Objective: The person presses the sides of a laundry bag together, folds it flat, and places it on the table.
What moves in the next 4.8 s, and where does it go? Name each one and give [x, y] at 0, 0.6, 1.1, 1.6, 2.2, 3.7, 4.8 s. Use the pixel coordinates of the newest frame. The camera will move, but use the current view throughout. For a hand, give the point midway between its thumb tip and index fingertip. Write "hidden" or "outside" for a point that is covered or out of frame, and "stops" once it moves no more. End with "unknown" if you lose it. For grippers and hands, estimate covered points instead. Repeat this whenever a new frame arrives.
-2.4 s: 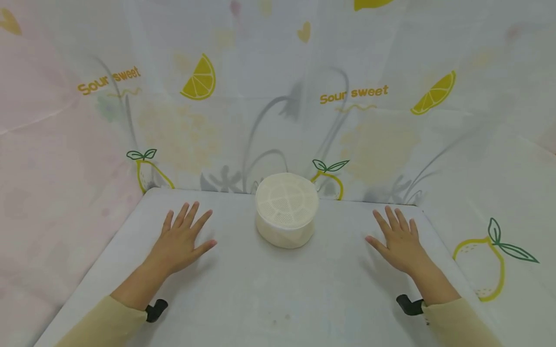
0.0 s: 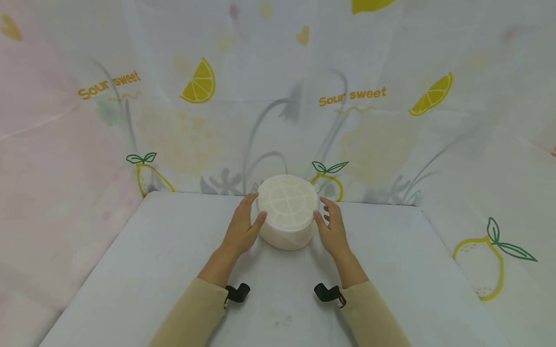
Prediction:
white round mesh laundry bag: [288, 211] [287, 212] [287, 212] [287, 212] [290, 213] [296, 220] [292, 217]
left hand: [257, 202] [262, 198] [265, 198] [268, 201] [269, 204] [275, 214] [274, 215]
right hand: [313, 205] [308, 198] [303, 198] [300, 201] [303, 202] [312, 208] [309, 210]

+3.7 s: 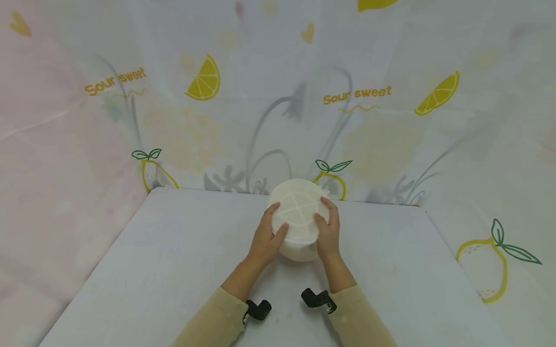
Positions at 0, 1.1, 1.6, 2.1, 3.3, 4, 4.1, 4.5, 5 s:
right hand: [314, 206] [312, 208] [313, 208] [313, 209] [305, 214] [320, 206] [318, 207] [310, 209] [312, 211]

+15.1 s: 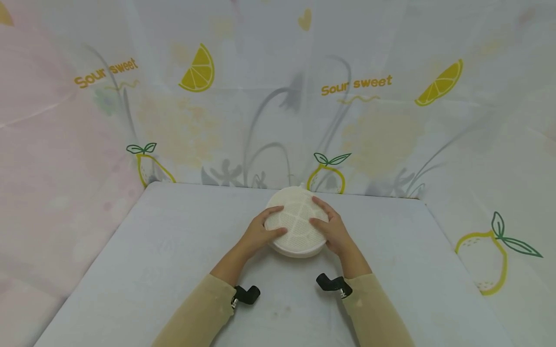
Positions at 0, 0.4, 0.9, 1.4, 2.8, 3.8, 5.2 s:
left hand: [281, 219] [279, 219] [279, 220] [277, 220] [280, 226] [282, 228] [280, 233]
right hand: [306, 209] [305, 210] [305, 213] [305, 213] [302, 221] [300, 222] [297, 231]

